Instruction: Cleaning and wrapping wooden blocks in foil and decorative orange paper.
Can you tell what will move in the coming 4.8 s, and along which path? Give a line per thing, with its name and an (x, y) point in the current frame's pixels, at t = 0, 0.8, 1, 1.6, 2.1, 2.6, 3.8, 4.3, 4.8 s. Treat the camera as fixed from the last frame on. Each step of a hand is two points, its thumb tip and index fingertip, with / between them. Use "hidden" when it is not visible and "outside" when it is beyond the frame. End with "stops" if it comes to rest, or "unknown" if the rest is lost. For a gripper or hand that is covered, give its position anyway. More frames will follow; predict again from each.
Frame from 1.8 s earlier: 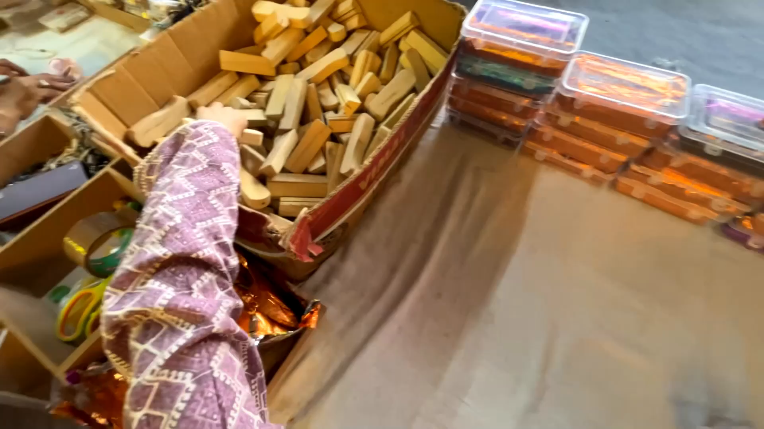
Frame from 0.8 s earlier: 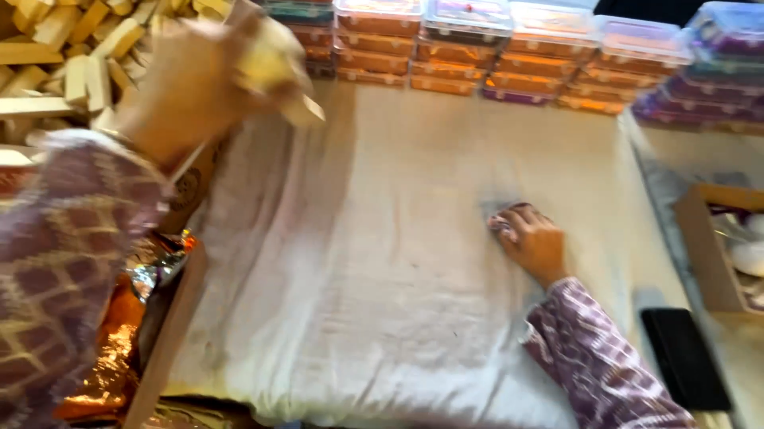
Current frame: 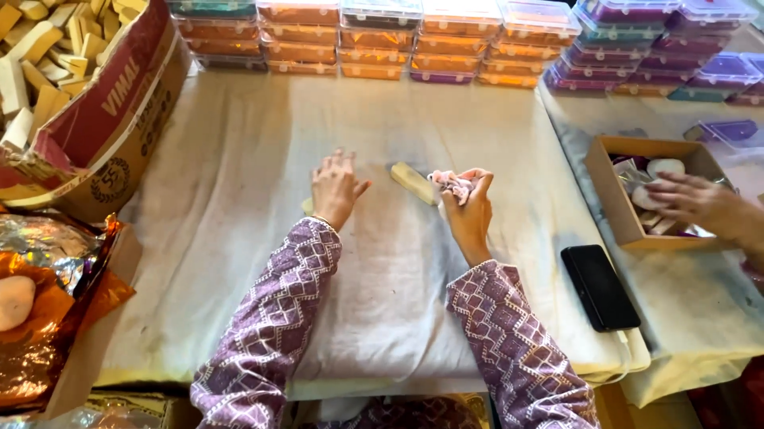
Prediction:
pink patterned cloth rag: (451, 184) (432, 204) (428, 207) (419, 215) (411, 223) (412, 229) (414, 220) (437, 210) (438, 210)
pale wooden block: (413, 182) (401, 203) (404, 212) (402, 216) (418, 210) (424, 207) (428, 201) (419, 213) (420, 213)
pale wooden block: (310, 205) (333, 211) stops
left hand: (371, 181)/(352, 156) (397, 229)/(387, 203) (399, 227)/(384, 194) (402, 226)/(388, 194) (403, 233)/(391, 200) (404, 229)/(392, 198) (406, 232)/(396, 198) stops
right hand: (447, 189)/(468, 175) (429, 212)/(432, 196) (425, 219)/(427, 198) (421, 229)/(410, 206) (413, 239)/(400, 217) (413, 243)/(400, 220) (423, 232)/(411, 206) (435, 225)/(423, 203) (441, 228)/(427, 199)

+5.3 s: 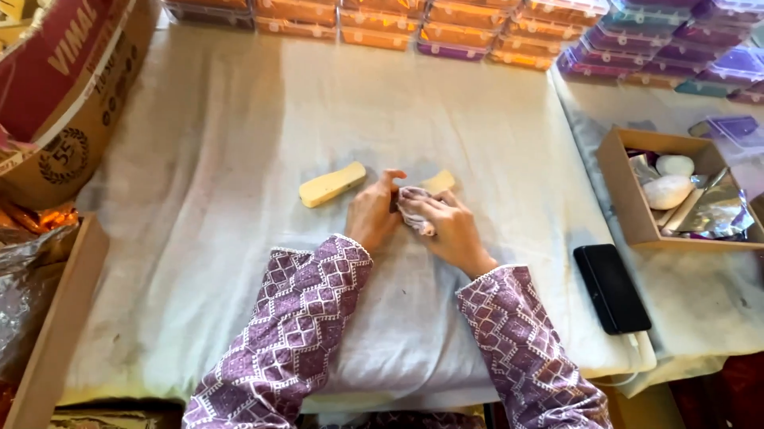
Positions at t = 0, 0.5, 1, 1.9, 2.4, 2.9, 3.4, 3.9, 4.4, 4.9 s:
pink patterned cloth rag: (414, 207) (444, 189) (456, 186) (438, 191) (418, 200) (410, 205) (428, 196) (442, 186) (452, 185) (420, 200)
pale wooden block: (432, 187) (425, 193) (425, 193) (419, 195) (437, 186) (435, 189) (415, 198) (423, 194) (425, 195) (436, 186)
right hand: (427, 223)/(411, 196) (446, 205)/(440, 177) (457, 200)/(449, 178) (440, 209)/(429, 190) (435, 212)/(418, 193) (422, 219)/(409, 203) (436, 213)/(421, 193) (446, 205)/(431, 190) (454, 203)/(444, 183) (437, 213)/(422, 186)

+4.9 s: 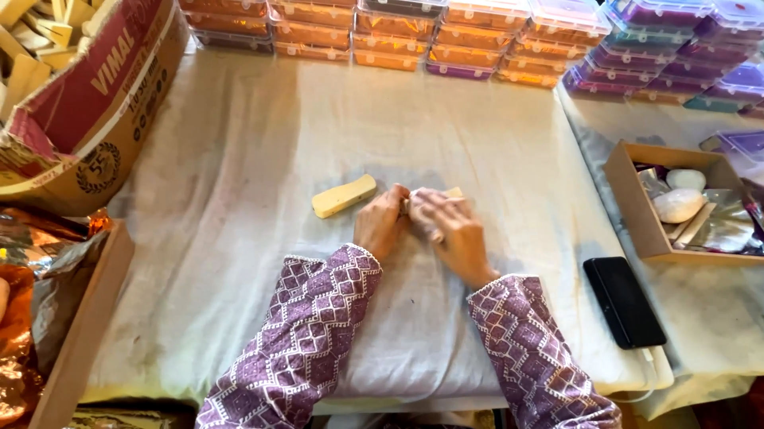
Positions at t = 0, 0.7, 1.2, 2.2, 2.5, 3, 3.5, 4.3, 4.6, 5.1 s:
pink patterned cloth rag: (425, 211) (450, 195) (444, 198) (441, 201) (447, 201) (453, 196) (438, 205) (451, 198) (419, 219) (431, 211)
pale wooden block: (442, 198) (426, 203) (423, 205) (420, 205) (424, 209) (430, 206) (428, 205) (431, 207) (439, 201) (439, 202)
left hand: (409, 214)/(404, 197) (414, 219)/(406, 185) (413, 220)/(405, 188) (414, 218)/(412, 188) (416, 220)/(412, 189) (419, 222)/(415, 191) (416, 223)/(414, 189) stops
right hand: (442, 224)/(427, 198) (451, 213)/(438, 193) (451, 217)/(438, 195) (453, 217)/(441, 197) (454, 219)/(444, 197) (457, 214)/(448, 196) (449, 221)/(437, 203) (453, 212)/(441, 195) (429, 232)/(418, 215) (446, 222)/(434, 205)

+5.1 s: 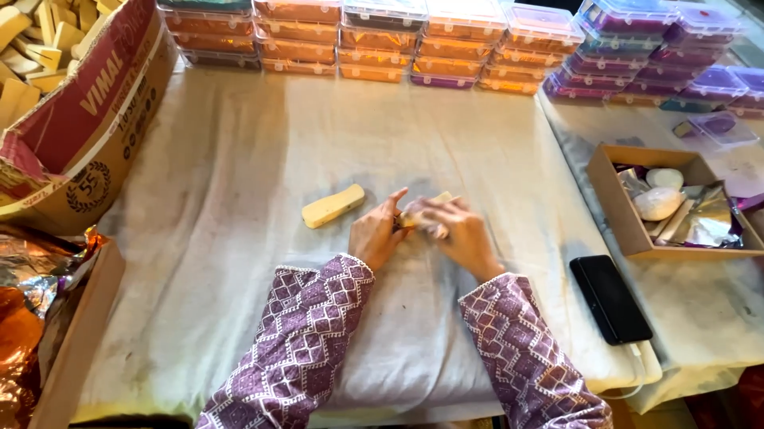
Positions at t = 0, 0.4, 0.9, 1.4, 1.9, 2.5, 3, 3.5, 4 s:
pink patterned cloth rag: (423, 216) (420, 217) (422, 220) (428, 212) (429, 209) (446, 200) (425, 219) (411, 227) (410, 227)
left hand: (407, 232)/(405, 191) (411, 229)/(406, 209) (409, 229)/(402, 216) (409, 228)/(401, 217) (409, 228)/(400, 216) (411, 227)/(401, 216) (405, 226)/(402, 193) stops
right hand: (438, 227)/(425, 210) (428, 232)/(414, 210) (433, 232)/(423, 212) (441, 226)/(431, 209) (440, 225)/(431, 208) (452, 214)/(446, 193) (433, 234)/(422, 215) (421, 237)/(410, 217) (421, 237)/(407, 220)

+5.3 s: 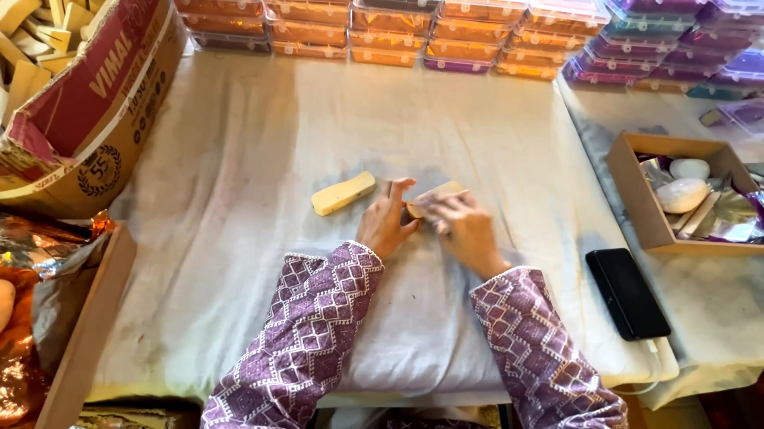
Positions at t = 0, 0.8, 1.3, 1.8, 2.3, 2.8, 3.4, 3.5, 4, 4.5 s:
pink patterned cloth rag: (434, 211) (458, 195) (456, 198) (454, 198) (447, 205) (447, 200) (423, 212) (441, 198) (418, 211) (422, 208)
left hand: (417, 221)/(410, 181) (419, 221)/(411, 180) (418, 223)/(412, 182) (419, 223)/(412, 183) (418, 224)/(414, 185) (422, 221)/(407, 198) (419, 221)/(402, 202) (419, 221)/(401, 203) (408, 215)/(404, 195) (404, 211)/(406, 194)
right hand: (439, 223)/(423, 205) (459, 207)/(451, 188) (453, 207)/(452, 193) (454, 211)/(449, 195) (449, 218)/(443, 204) (448, 217)/(441, 198) (438, 223)/(421, 205) (450, 211)/(436, 193) (433, 225)/(416, 201) (438, 224)/(424, 201)

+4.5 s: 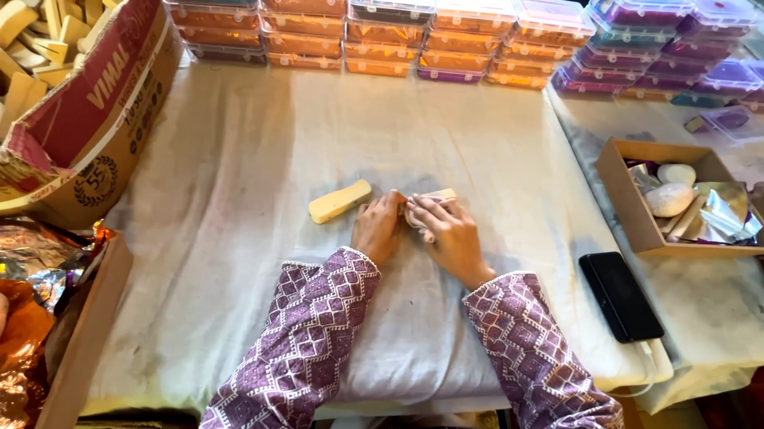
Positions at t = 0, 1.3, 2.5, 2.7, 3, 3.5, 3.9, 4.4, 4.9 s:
pink patterned cloth rag: (418, 214) (442, 198) (432, 201) (455, 199) (427, 208) (418, 214) (446, 204) (441, 202) (440, 208)
pale wooden block: (434, 199) (422, 204) (418, 206) (427, 201) (414, 210) (435, 198) (424, 210) stops
left hand: (399, 218)/(401, 201) (405, 220)/(406, 188) (410, 220)/(405, 197) (411, 217)/(407, 202) (414, 226)/(409, 197) stops
right hand: (434, 229)/(419, 208) (450, 214)/(438, 192) (440, 220)/(426, 195) (457, 210)/(454, 184) (441, 217)/(431, 197) (435, 226)/(418, 207) (449, 218)/(440, 199) stops

